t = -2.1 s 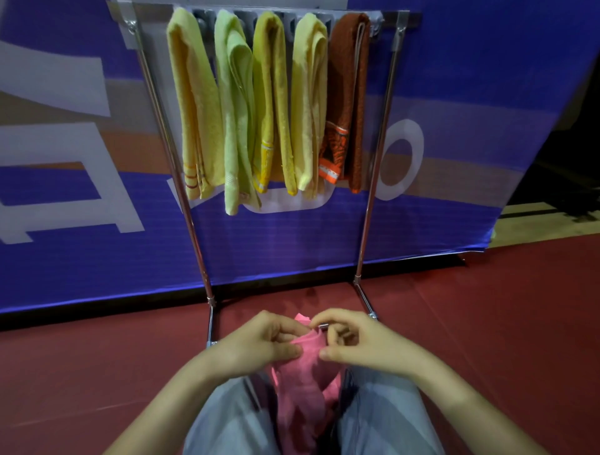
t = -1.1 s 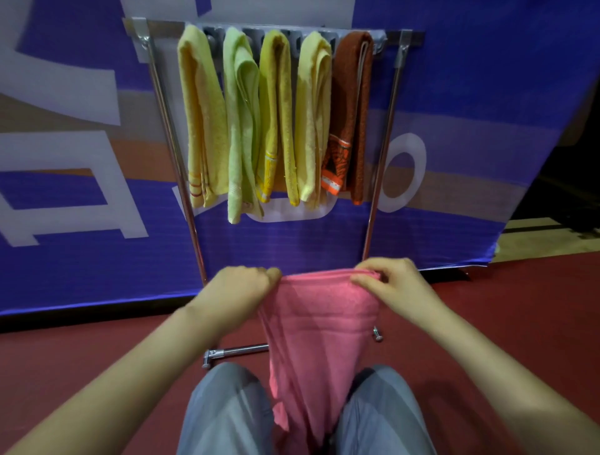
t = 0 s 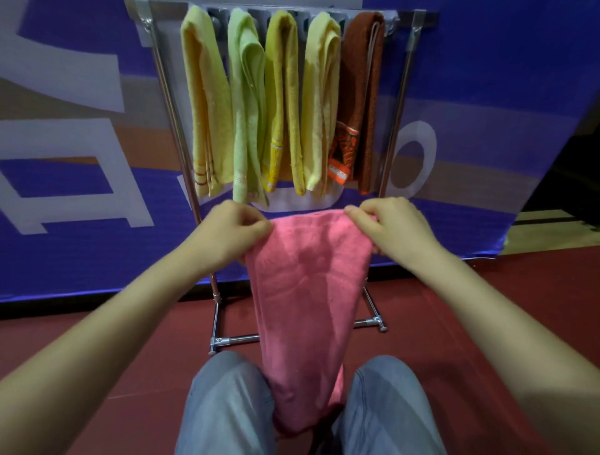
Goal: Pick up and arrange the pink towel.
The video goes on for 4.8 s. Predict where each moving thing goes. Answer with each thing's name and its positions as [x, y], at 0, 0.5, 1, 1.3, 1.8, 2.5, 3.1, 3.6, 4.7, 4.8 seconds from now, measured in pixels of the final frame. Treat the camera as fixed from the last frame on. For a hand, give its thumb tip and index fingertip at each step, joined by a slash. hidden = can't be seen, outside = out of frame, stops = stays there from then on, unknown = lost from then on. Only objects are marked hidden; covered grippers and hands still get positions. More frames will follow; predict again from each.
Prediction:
pink towel: [306, 310] [307, 381] [291, 440] [286, 454] outside outside [249, 303] [262, 297] [285, 300] [289, 293]
left hand: [268, 217]/[265, 236] [290, 283]/[298, 299] [304, 340]/[297, 340] [287, 350]/[292, 341] [278, 369]/[300, 350] [265, 302]/[276, 299] [243, 215]/[254, 224] [274, 230]/[259, 235] [288, 241]/[303, 252] [293, 229]/[301, 252]
right hand: [343, 201]/[370, 229] [302, 288]/[313, 313] [294, 394]/[274, 364] [290, 410]/[272, 382] [302, 392]/[291, 363] [304, 308]/[314, 308] [274, 279]/[272, 244] [268, 278]/[266, 263] [279, 273]/[271, 267] [281, 263]/[272, 258]

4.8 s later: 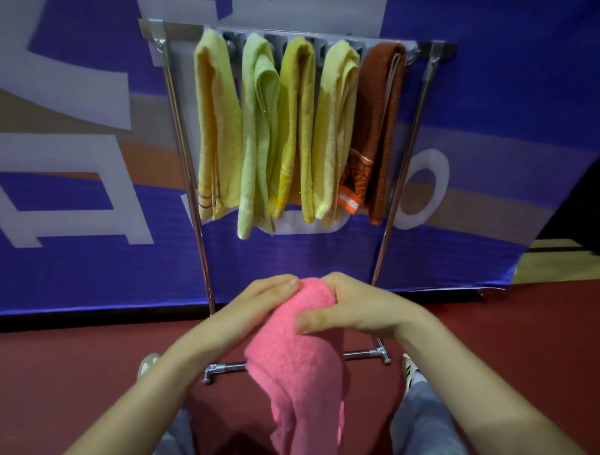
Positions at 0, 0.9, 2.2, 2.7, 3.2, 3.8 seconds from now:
pink towel: [302, 361] hidden [462, 90] [456, 67] [429, 104] [413, 122]
left hand: [308, 286]/[314, 305] [310, 224]/[352, 238] [437, 50]/[460, 70] [432, 113]/[443, 122] [412, 27]/[408, 39] [404, 125]/[391, 147]
right hand: [294, 325]/[284, 319] [318, 265]/[291, 253] [458, 81]/[446, 86] [450, 50]/[443, 50] [431, 37]/[425, 44] [418, 114]/[397, 136]

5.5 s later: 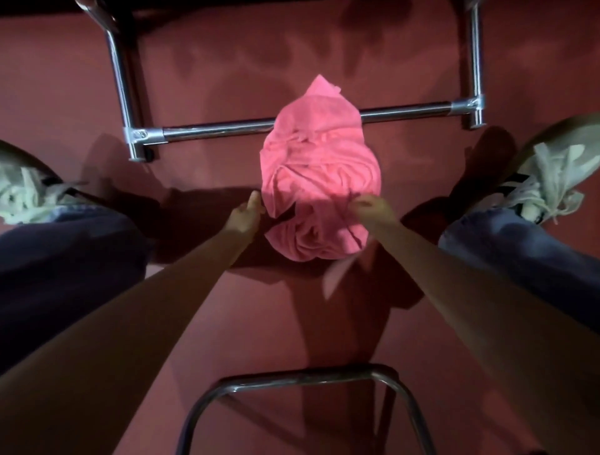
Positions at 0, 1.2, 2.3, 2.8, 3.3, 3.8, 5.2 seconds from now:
pink towel with white label: [319, 176] [315, 203] hidden hidden hidden hidden hidden
left hand: [252, 192]/[269, 212] [264, 155]/[276, 161] unknown
right hand: [350, 203]/[347, 206] [317, 184]/[309, 163] unknown

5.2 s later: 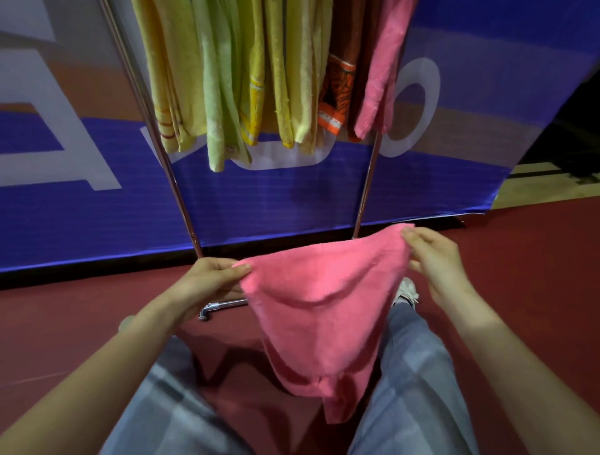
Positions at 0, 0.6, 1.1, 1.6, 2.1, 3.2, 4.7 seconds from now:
pink towel with white label: [323, 314] [316, 362] [313, 364] [308, 347] [305, 283] [301, 299] [305, 297]
left hand: [254, 267]/[262, 272] [304, 271]/[312, 283] [308, 301]/[314, 298] [274, 285]/[277, 290] [229, 193]/[241, 193] [307, 216]/[306, 208] [332, 177]/[318, 190]
right hand: [396, 230]/[391, 235] [298, 298]/[295, 281] [315, 317]/[311, 302] [349, 322]/[365, 330] [354, 182]/[354, 172] [305, 240]/[297, 216] [300, 205]/[331, 166]

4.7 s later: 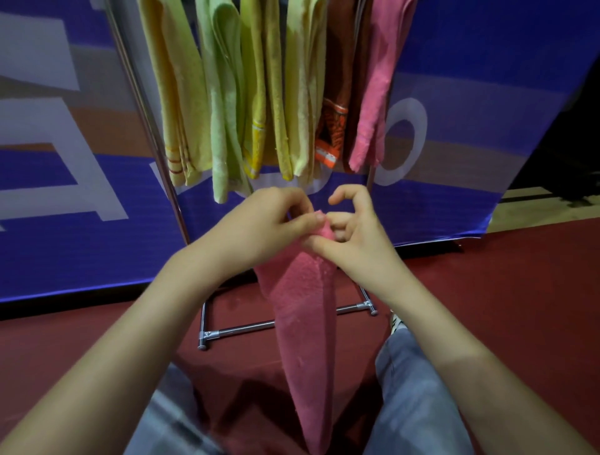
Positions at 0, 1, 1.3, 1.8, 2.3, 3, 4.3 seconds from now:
pink towel with white label: [305, 324] [308, 331] [329, 320] [298, 321] [340, 327] [306, 331] [189, 65]
left hand: [327, 214]/[315, 225] [286, 273]/[286, 263] [329, 250]/[321, 273] [286, 265]/[284, 284] [324, 248]/[348, 276] [299, 269]/[311, 292] outside/[192, 49]
right hand: [299, 238]/[326, 204] [312, 288]/[301, 286] [304, 260]/[299, 261] [351, 305]/[323, 313] [330, 258]/[293, 254] [312, 251]/[286, 256] outside/[182, 39]

